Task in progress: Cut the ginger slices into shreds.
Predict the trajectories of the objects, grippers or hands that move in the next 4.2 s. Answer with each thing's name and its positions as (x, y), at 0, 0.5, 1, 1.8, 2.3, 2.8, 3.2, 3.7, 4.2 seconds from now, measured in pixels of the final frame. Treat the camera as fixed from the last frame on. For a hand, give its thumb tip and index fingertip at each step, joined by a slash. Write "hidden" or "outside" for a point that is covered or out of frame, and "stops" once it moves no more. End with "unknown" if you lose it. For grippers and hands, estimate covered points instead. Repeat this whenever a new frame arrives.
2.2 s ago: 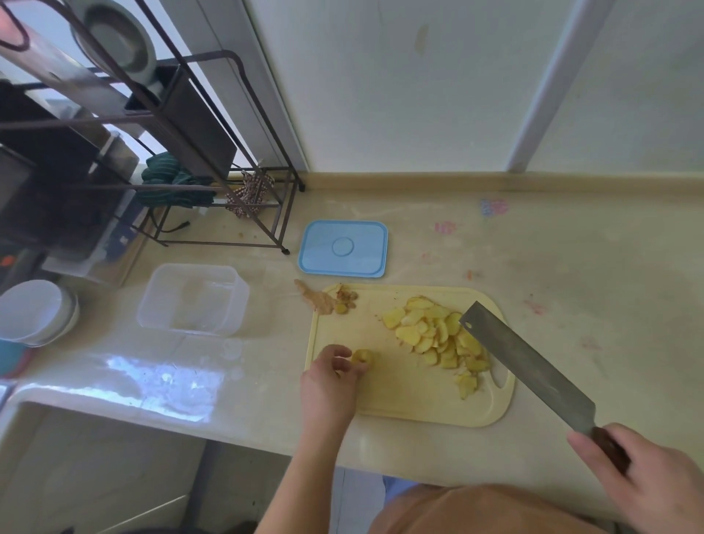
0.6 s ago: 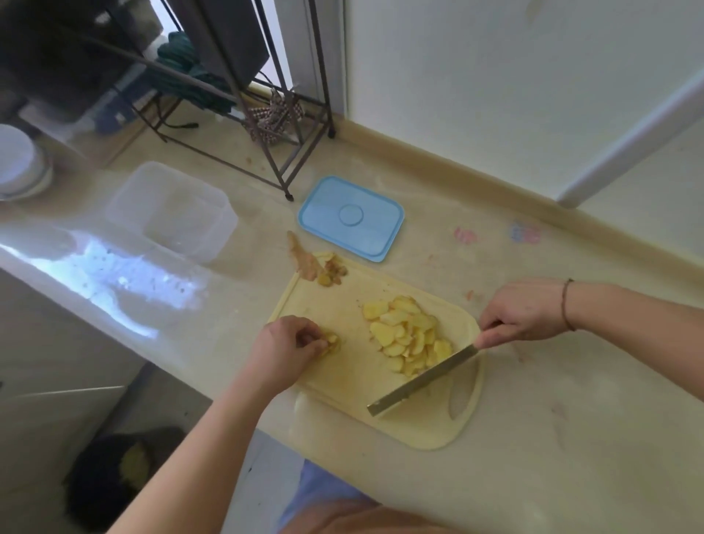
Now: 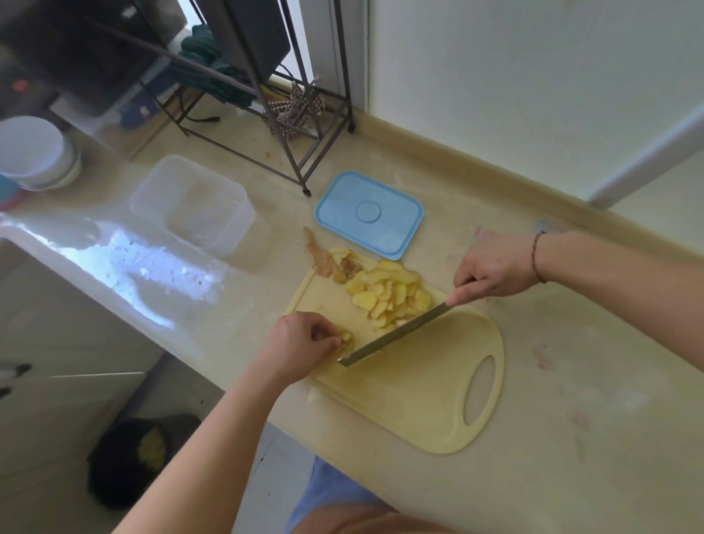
cleaver with dark handle: (405, 329) (435, 396) (380, 386) (379, 384) (377, 379) (374, 369) (374, 374) (374, 375) (370, 369)
small stack of ginger slices: (342, 340) (348, 364) (358, 368) hidden hidden hidden (365, 362) stops
left hand: (338, 337)/(333, 336) (346, 355)/(328, 375) (354, 359)/(341, 379) (355, 372)/(358, 369) (358, 374)/(360, 370) (361, 369)/(359, 366) (359, 370)/(359, 366) (352, 368)/(357, 366) (350, 368)/(356, 367)
right hand: (443, 304)/(485, 284) (483, 447)/(514, 480) (409, 430)/(431, 473) (421, 435)/(433, 447) (421, 430)/(427, 444) (404, 412)/(436, 450) (412, 418)/(442, 456) (410, 421)/(442, 457) (404, 415)/(435, 455)

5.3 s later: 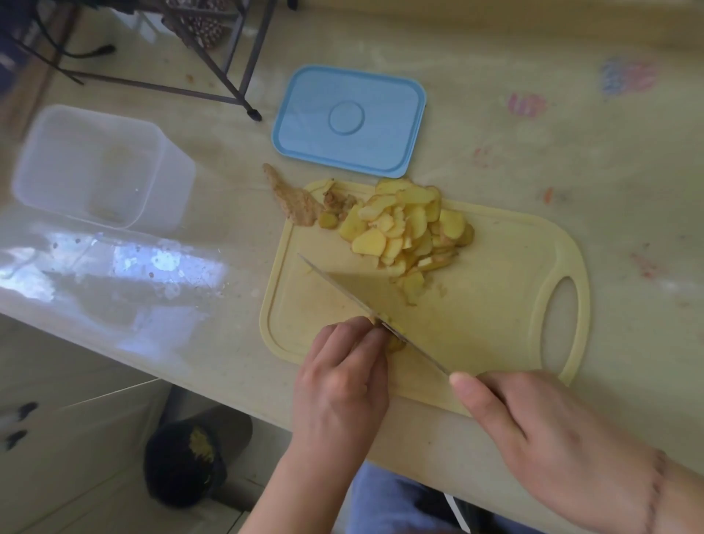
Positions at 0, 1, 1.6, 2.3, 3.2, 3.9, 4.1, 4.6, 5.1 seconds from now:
cleaver with dark handle: (392, 328) (391, 333) (391, 337) (390, 342) (380, 337) (381, 337) (379, 343) stops
left hand: (370, 335)/(382, 327) (370, 332)/(378, 329) (369, 336)/(376, 332) (364, 340)/(376, 334) (371, 342)/(376, 337) stops
right hand: (458, 388)/(512, 433) (457, 393)/(510, 438) (457, 400)/(511, 446) (464, 411)/(514, 457) (440, 397)/(491, 444) (443, 397)/(493, 444) (453, 413)/(506, 456) stops

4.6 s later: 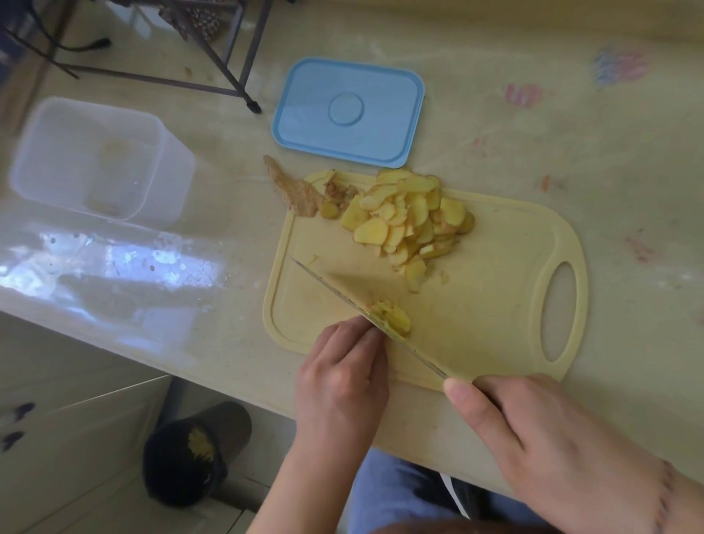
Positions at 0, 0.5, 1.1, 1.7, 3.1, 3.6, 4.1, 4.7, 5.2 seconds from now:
cleaver with dark handle: (387, 331) (388, 329) (389, 331) (389, 333) (390, 339) (379, 333) (374, 329) (482, 357) (569, 341)
small stack of ginger slices: (391, 318) (391, 318) (391, 318) (391, 318) (391, 318) (391, 318) (391, 318) (438, 293) (494, 273)
left hand: (369, 333)/(380, 329) (370, 333)/(379, 329) (369, 330)/(378, 328) (370, 331)/(376, 331) (362, 332)/(367, 343) (359, 338)/(370, 348) (359, 352)/(363, 355) (330, 323)/(349, 308) (421, 263)/(473, 220)
right hand: (457, 389)/(509, 436) (458, 389)/(509, 436) (461, 387)/(514, 433) (464, 391)/(516, 433) (459, 396)/(516, 437) (446, 389)/(501, 431) (445, 387)/(493, 428) (580, 399)/(598, 457) outside/(690, 429)

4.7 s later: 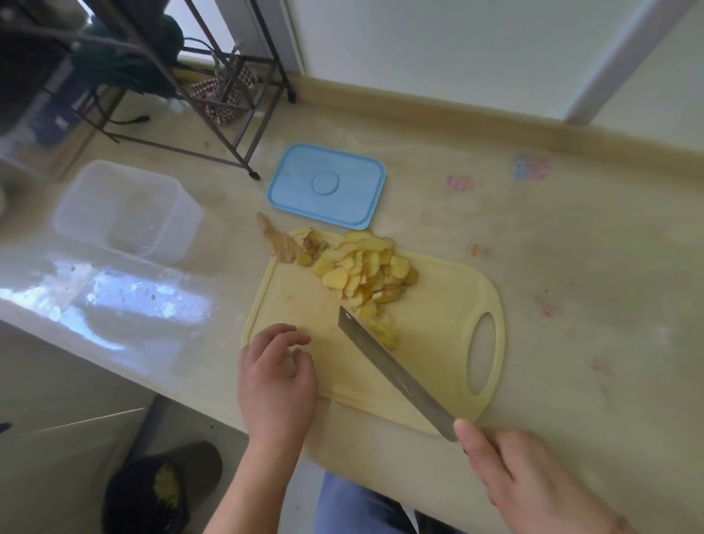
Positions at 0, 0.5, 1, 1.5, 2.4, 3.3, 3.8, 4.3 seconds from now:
cleaver with dark handle: (407, 383) (475, 373) (489, 353) (551, 323) (507, 329) (452, 388) (479, 424) (506, 431)
small stack of ginger slices: (384, 331) (429, 318) (450, 301) (459, 300) (441, 325) stops
left hand: (295, 352)/(312, 340) (368, 306)/(410, 275) (388, 296)/(403, 283) (442, 313)/(451, 285) (405, 327)/(412, 314) (418, 287)/(428, 275) (449, 303)/(448, 301) (394, 279)/(396, 264)
right hand: (466, 414)/(494, 472) (549, 411)/(567, 452) (556, 389)/(576, 442) (613, 385)/(611, 450) (545, 390)/(559, 466) (492, 449)/(535, 464) (551, 496)/(586, 501) (574, 503)/(591, 507)

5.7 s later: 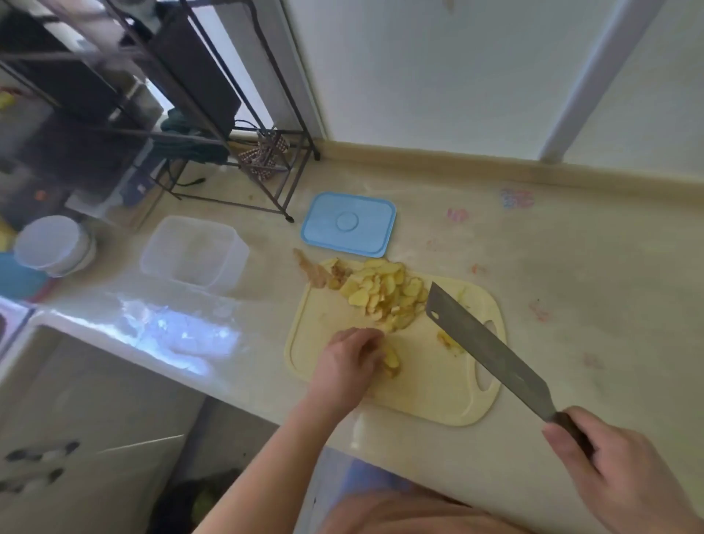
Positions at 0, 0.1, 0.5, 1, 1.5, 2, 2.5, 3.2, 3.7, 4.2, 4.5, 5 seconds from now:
cleaver with dark handle: (500, 361) (499, 360) (501, 363) (505, 359) (499, 361) (504, 363) (499, 362) (499, 360) (502, 356) (504, 355) (502, 359) (518, 363)
small stack of ginger slices: (387, 355) (386, 356) (392, 364) (380, 357) (389, 363) (378, 364) (378, 363) (379, 363) (390, 366) (399, 371) (394, 372) (400, 373)
left hand: (378, 349)/(381, 334) (370, 349)/(381, 331) (385, 363)/(388, 354) (367, 349)/(358, 329) (397, 361)/(385, 351) (349, 348)/(360, 335) (350, 370)/(364, 352) (357, 356)/(361, 349) (390, 372)/(394, 350) (390, 364)/(387, 345) (368, 354)/(363, 342) (401, 372)/(399, 362)
right hand: (553, 418)/(568, 439) (550, 416)/(567, 440) (558, 424)/(576, 442) (563, 415)/(577, 436) (558, 418)/(575, 439) (560, 421)/(572, 440) (555, 415)/(570, 430) (555, 417)/(569, 433) (559, 412)/(573, 431) (560, 410)/(571, 426) (559, 415)/(569, 432) (579, 421)/(581, 437)

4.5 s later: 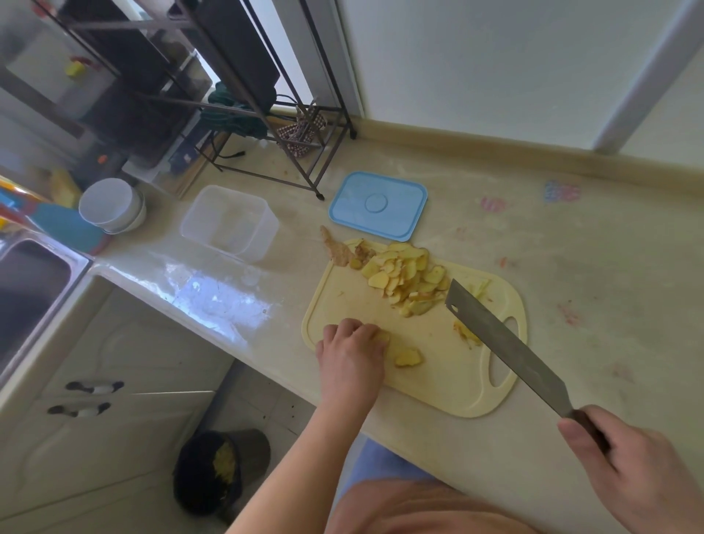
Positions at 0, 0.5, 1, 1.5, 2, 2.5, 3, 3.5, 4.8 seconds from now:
cleaver with dark handle: (518, 357) (534, 362) (529, 371) (573, 379) (585, 385) (556, 385) (573, 397) (556, 398) (386, 337)
small stack of ginger slices: (405, 356) (411, 357) (404, 357) (398, 357) (398, 357) (398, 357) (394, 348) (388, 343) (370, 344)
left hand: (381, 335)/(378, 323) (412, 357)/(411, 346) (399, 348)/(395, 338) (447, 277)/(438, 265) (430, 272)/(443, 264) (370, 347)/(369, 335) (401, 347)/(388, 363) (396, 343)/(383, 357) (369, 340)/(363, 331)
right hand: (570, 419)/(581, 440) (590, 429)/(594, 447) (586, 434)/(598, 461) (636, 450)/(639, 480) (655, 464)/(646, 473) (622, 462)/(626, 474) (645, 480)/(640, 496) (624, 479)/(613, 487) (410, 357)/(432, 409)

